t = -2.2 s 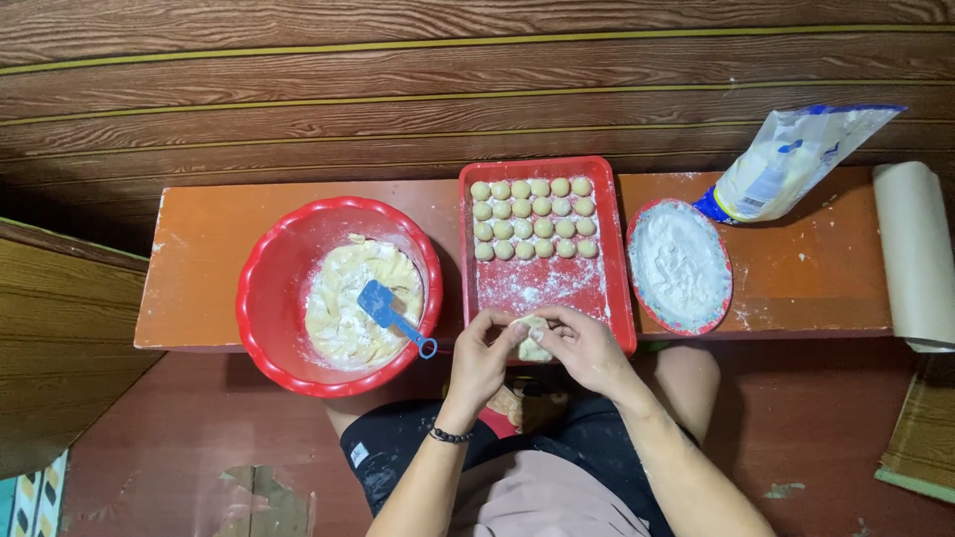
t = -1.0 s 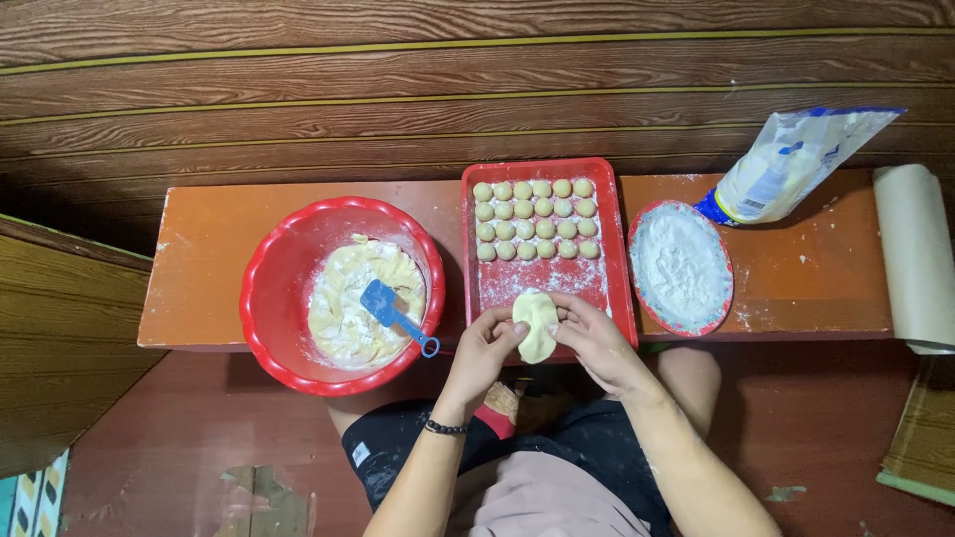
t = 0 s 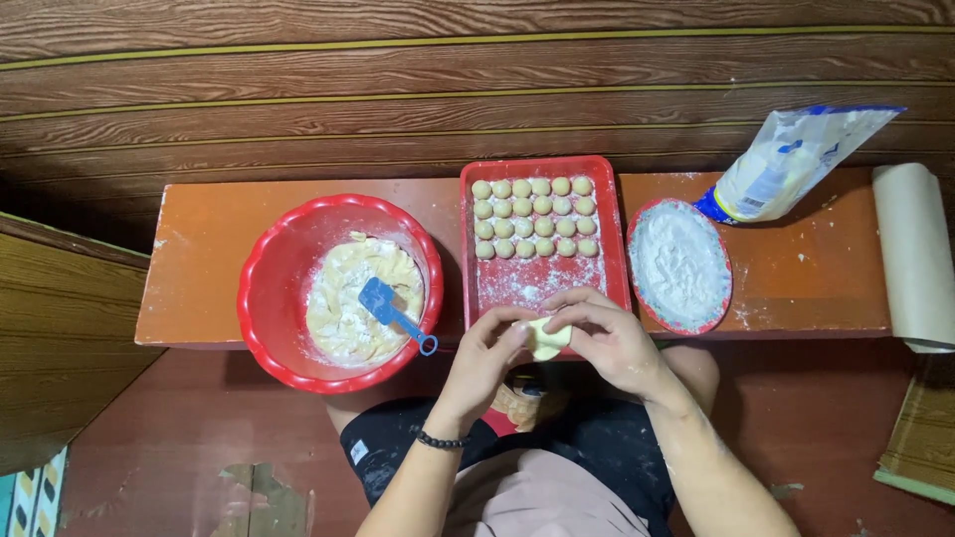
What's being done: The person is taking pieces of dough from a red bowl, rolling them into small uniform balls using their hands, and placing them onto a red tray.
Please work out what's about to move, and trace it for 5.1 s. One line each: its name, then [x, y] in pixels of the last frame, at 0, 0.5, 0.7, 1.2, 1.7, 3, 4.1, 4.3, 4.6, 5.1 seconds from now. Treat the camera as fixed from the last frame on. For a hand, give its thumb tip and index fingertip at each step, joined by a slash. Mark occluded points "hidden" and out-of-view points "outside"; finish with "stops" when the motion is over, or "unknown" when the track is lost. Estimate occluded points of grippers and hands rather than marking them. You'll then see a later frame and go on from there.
left hand: [522, 325]/[533, 312] [526, 325]/[524, 307] [534, 332]/[530, 309] [550, 339]/[546, 322] [545, 331]/[550, 323] [539, 336]/[544, 334] [524, 320]/[524, 312] [524, 319]/[522, 316] [521, 315]/[520, 318] [528, 338]/[517, 310]
right hand: [565, 333]/[546, 328] [559, 334]/[540, 301] [546, 329]/[537, 295] [542, 325]/[528, 312] [532, 321]/[523, 331] [544, 316]/[531, 289] [538, 326]/[533, 305] [532, 338]/[530, 311] [536, 336]/[530, 321] [538, 340]/[533, 312]

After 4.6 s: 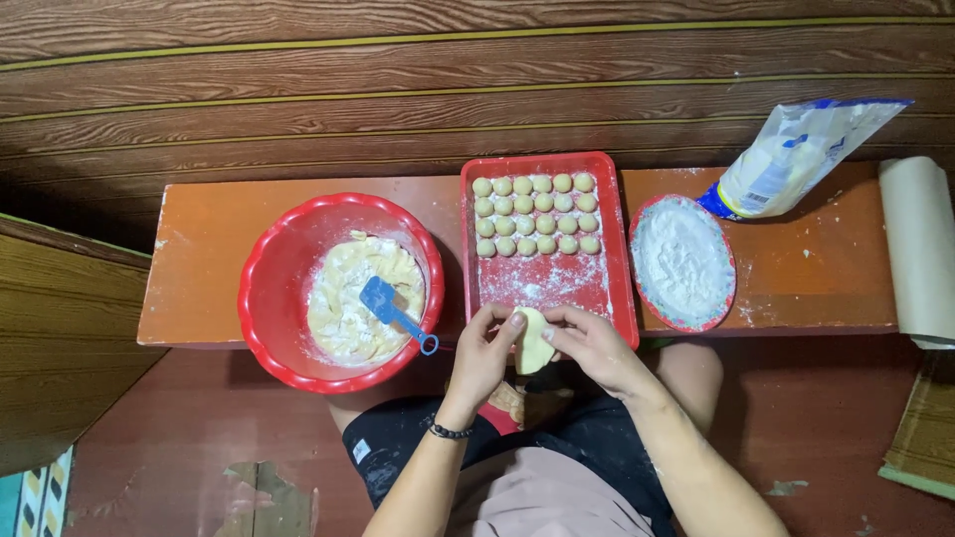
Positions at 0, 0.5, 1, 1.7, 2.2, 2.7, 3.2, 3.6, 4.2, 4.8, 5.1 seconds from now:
small piece of pale yellow dough: [533, 340] [532, 332] [539, 342] [531, 325] [546, 327] [546, 327] [550, 326] [552, 333] [549, 328] [544, 329] [529, 327]
left hand: [521, 314]/[521, 316] [529, 337]/[518, 309] [522, 328]/[534, 315] [552, 340]/[549, 331] [547, 332]/[562, 326] [544, 336]/[558, 329] [550, 336]/[563, 329] [550, 339]/[562, 334] [547, 339]/[560, 332] [522, 329]/[545, 327] [530, 329]/[540, 316]
right hand: [537, 334]/[531, 320] [539, 339]/[534, 310] [564, 333]/[543, 322] [537, 329]/[525, 300] [538, 329]/[514, 323] [527, 310]/[525, 333] [538, 305]/[521, 318] [543, 298]/[523, 306] [549, 301]/[520, 297] [545, 327]/[535, 303] [547, 346]/[529, 305]

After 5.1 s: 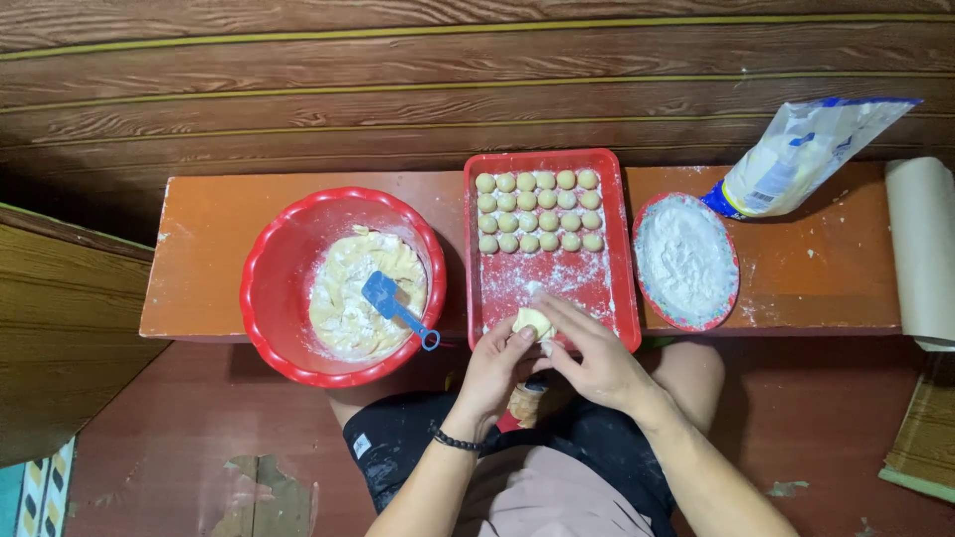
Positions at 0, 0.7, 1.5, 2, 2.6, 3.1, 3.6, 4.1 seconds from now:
small piece of pale yellow dough: [531, 324] [538, 322] [536, 323] [539, 308] [538, 299] [536, 299] [539, 314] [539, 317]
left hand: [532, 325]/[542, 312] [540, 332]/[533, 310] [528, 322]/[523, 302] [529, 319]/[517, 304] [519, 308]/[513, 305] [535, 329]/[536, 313] [527, 320]/[526, 295] [534, 330]/[529, 305]
right hand: [548, 342]/[532, 302] [551, 331]/[544, 301] [548, 326]/[542, 314] [559, 315]/[561, 288] [554, 306]/[563, 296] [541, 323]/[552, 304] [555, 321]/[556, 306] [558, 326]/[554, 313]

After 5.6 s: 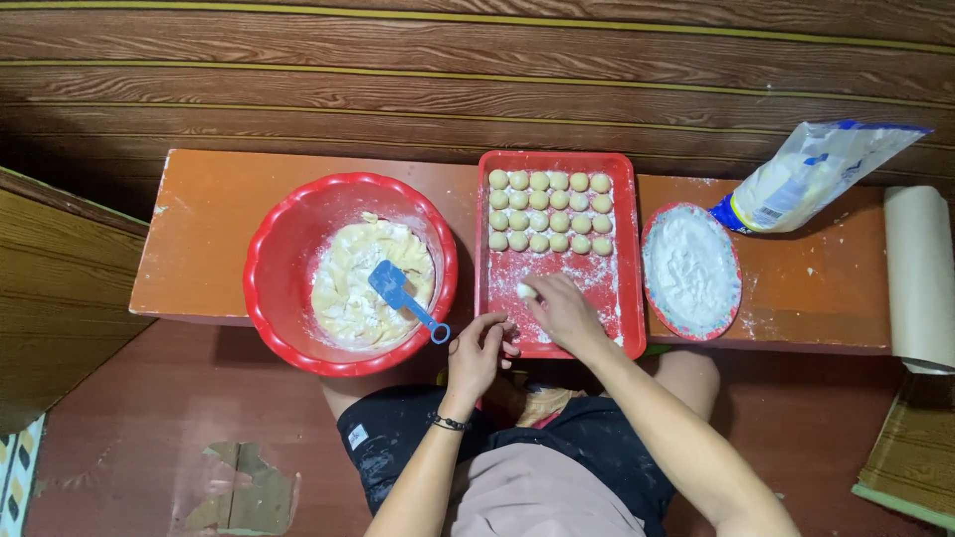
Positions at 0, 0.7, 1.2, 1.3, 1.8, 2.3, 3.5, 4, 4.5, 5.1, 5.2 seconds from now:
small piece of pale yellow dough: [525, 291] [546, 285] [520, 312] [529, 311] [559, 315] [562, 330] [572, 337] [571, 330] [578, 330] [565, 333] [565, 330]
left hand: [500, 329]/[509, 317] [502, 331]/[512, 322] [501, 285]/[531, 284] [515, 273]/[538, 291] [539, 286]/[563, 268] [557, 317]/[570, 287] [565, 339]/[563, 326] [559, 332]/[554, 319] [573, 338]/[572, 317] [557, 327]/[554, 315] [548, 315]/[556, 310]
right hand: [529, 301]/[522, 283] [545, 299]/[541, 276] [530, 319]/[527, 297] [540, 321]/[535, 296] [554, 323]/[559, 300] [571, 324]/[563, 315] [586, 331]/[578, 326] [584, 329]/[578, 318] [569, 346]/[569, 308] [557, 343]/[564, 314] [558, 339]/[565, 310]

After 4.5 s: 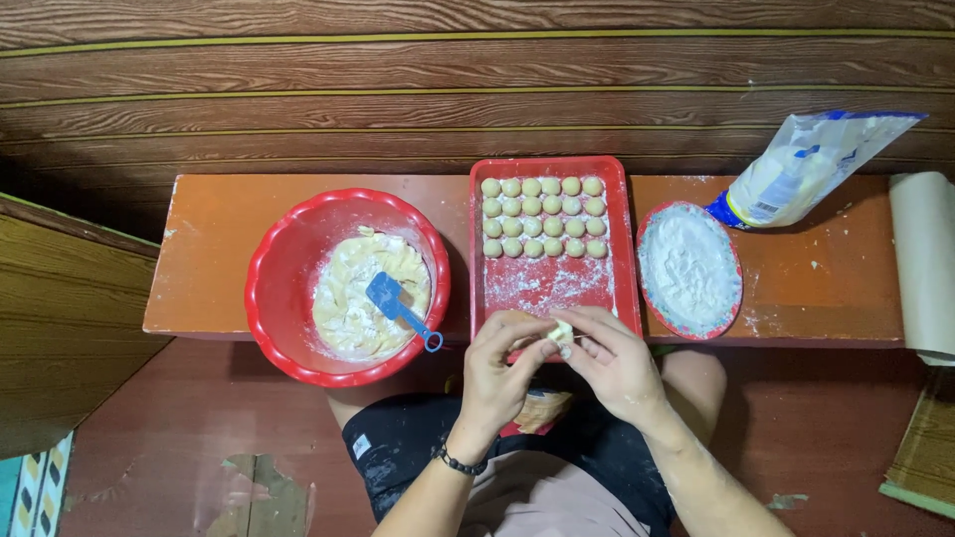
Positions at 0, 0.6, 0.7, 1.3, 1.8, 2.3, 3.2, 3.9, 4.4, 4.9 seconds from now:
small piece of pale yellow dough: [561, 334] [548, 337] [549, 334] [512, 344] hidden hidden hidden hidden hidden hidden
left hand: [555, 342]/[552, 321] [541, 332]/[538, 320] [532, 320]/[542, 314] [496, 293]/[510, 323] [544, 319]/[546, 276] [498, 310]/[528, 261] [524, 324]/[562, 295] [527, 337]/[551, 311] [503, 316]/[551, 294] [501, 304]/[548, 274]
right hand: [556, 350]/[555, 313] [540, 347]/[545, 319] [541, 343]/[546, 315] [572, 322]/[574, 286] [527, 320]/[526, 280] [501, 378]/[486, 297] [525, 359]/[515, 284] [517, 357]/[505, 292] [514, 391]/[497, 304] [505, 396]/[496, 309]

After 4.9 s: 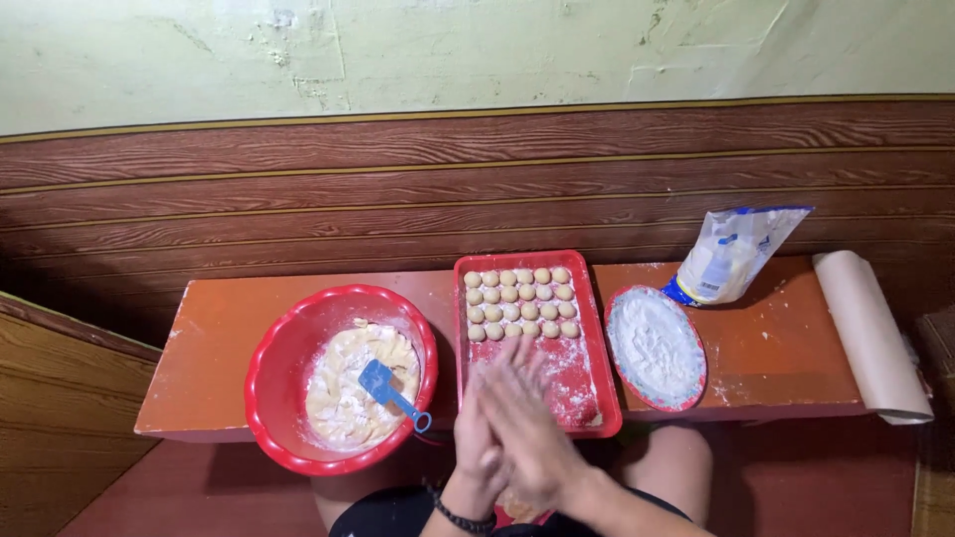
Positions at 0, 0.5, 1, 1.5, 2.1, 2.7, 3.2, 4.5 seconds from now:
left hand: [483, 371]/[523, 343] [520, 402]/[559, 380] [538, 409]/[560, 389] [486, 378]/[530, 350] [469, 363]/[522, 334] [501, 391]/[539, 373] [527, 369]/[544, 345] [491, 386]/[525, 353]
right hand: [489, 451]/[478, 374] [528, 433]/[522, 357] [510, 434]/[495, 376] [500, 474]/[477, 404] [492, 450]/[479, 370] [502, 422]/[495, 347] [565, 358]/[550, 294] [495, 373]/[495, 325]

